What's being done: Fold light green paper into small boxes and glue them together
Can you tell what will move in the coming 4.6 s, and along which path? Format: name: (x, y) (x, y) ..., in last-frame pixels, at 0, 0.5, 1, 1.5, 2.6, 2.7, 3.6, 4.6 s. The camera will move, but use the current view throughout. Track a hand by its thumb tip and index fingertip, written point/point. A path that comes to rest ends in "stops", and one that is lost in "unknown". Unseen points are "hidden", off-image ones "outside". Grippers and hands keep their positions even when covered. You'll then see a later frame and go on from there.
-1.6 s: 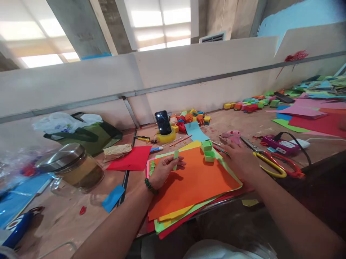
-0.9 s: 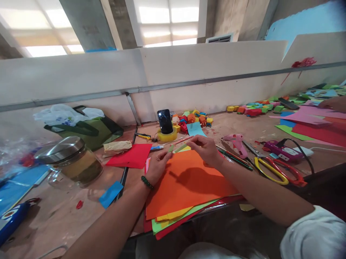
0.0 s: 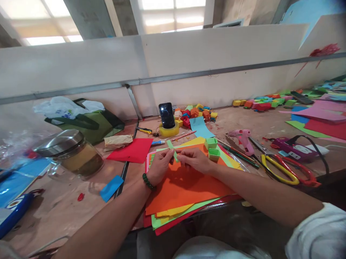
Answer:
light green paper strip: (172, 150) (174, 157) (180, 163) (174, 151) (181, 159) (180, 157) (174, 150) (175, 150)
left hand: (177, 148)/(180, 156) (178, 149)/(181, 156) (185, 156)/(184, 164) (182, 152)/(177, 160) (188, 161)/(186, 164) (187, 159)/(183, 163) (181, 153)/(176, 154) (181, 154)/(179, 153)
right hand: (176, 155)/(181, 164) (176, 157)/(183, 160) (179, 152)/(182, 156) (183, 153)/(179, 151) (177, 153)/(186, 157) (179, 151)/(184, 154) (179, 160)/(177, 163) (176, 155)/(180, 158)

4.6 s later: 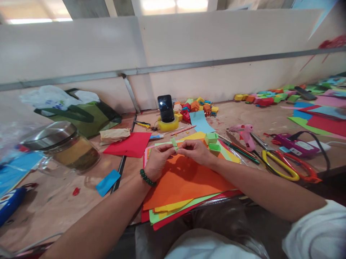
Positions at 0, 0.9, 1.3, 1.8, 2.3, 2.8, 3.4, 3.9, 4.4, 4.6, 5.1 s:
light green paper strip: (175, 145) (177, 146) (179, 148) (175, 147) (177, 147) (177, 147) (180, 154) stops
left hand: (180, 149)/(178, 148) (182, 148)/(179, 151) (183, 152)/(181, 155) (179, 145)/(176, 152) (179, 147)/(176, 153) (184, 150)/(177, 154) (187, 152)/(183, 156) (185, 152)/(181, 155) (182, 149)/(180, 153) (181, 150)/(180, 152) (182, 153)/(184, 143)
right hand: (175, 150)/(179, 153) (175, 150)/(184, 154) (177, 151)/(185, 155) (176, 149)/(182, 154) (176, 153)/(187, 158) (176, 153)/(186, 158) (177, 148)/(182, 150) (178, 150)/(180, 153) (181, 155)/(177, 155) (181, 155)/(176, 153) (177, 149)/(181, 152)

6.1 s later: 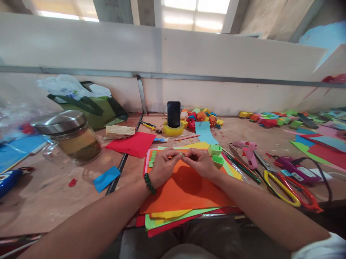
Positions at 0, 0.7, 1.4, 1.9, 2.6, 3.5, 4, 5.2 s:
left hand: (185, 154)/(184, 159) (188, 156)/(187, 159) (190, 156)/(187, 160) (189, 158)/(187, 163) (190, 156)/(187, 163) (188, 153)/(184, 161) (191, 156)/(187, 163) (184, 161)/(183, 164)
right hand: (180, 156)/(186, 161) (184, 153)/(182, 152) (187, 155)/(181, 156) (187, 157)/(181, 159) (187, 157)/(183, 159) (184, 155)/(186, 156) (185, 154)/(188, 159) (185, 156)/(189, 161)

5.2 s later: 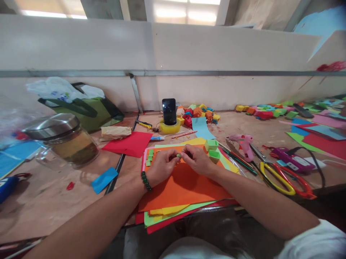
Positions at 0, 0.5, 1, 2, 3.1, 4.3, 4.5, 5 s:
left hand: (180, 158)/(179, 161) (181, 148)/(175, 158) (187, 157)/(184, 155) (182, 156)/(184, 156) (183, 159)/(182, 163) (183, 153)/(181, 162) (184, 153)/(181, 161) (183, 150)/(184, 157)
right hand: (181, 153)/(185, 158) (177, 156)/(177, 150) (180, 151)/(181, 155) (180, 152)/(181, 154) (182, 157)/(180, 161) (177, 153)/(182, 158) (178, 149)/(181, 154) (183, 150)/(183, 150)

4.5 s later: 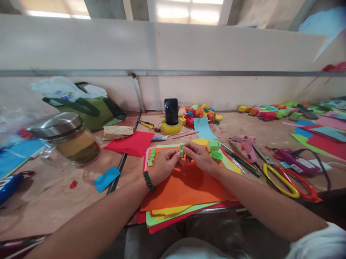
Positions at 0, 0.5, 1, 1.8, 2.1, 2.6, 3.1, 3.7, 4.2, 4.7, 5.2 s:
left hand: (186, 153)/(184, 161) (186, 150)/(186, 157) (183, 155)/(185, 158) (181, 157)/(181, 166) (181, 158)/(182, 164) (185, 153)/(183, 148) (184, 150)/(180, 151) (185, 155)/(181, 157) (184, 153)/(181, 157) stops

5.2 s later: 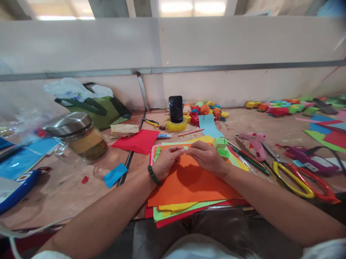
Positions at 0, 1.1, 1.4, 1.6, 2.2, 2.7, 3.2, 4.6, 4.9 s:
light green paper strip: (181, 147) (181, 147) (181, 147) (181, 147) (180, 148) (189, 153) (184, 144) (185, 147) (184, 148)
left hand: (190, 149)/(184, 154) (187, 155)/(188, 157) (186, 153)/(190, 154) (176, 146)/(182, 146) (175, 147)/(174, 152) (191, 151)/(187, 161) (189, 148)/(181, 153) (192, 153)/(186, 154) (190, 150)/(181, 154)
right hand: (189, 152)/(184, 156) (188, 146)/(186, 148) (188, 151)/(187, 150) (192, 145)/(189, 148) (189, 147)/(188, 147) (189, 148)/(190, 149) (190, 150)/(186, 145) (187, 149)/(191, 155) (186, 156)/(186, 157)

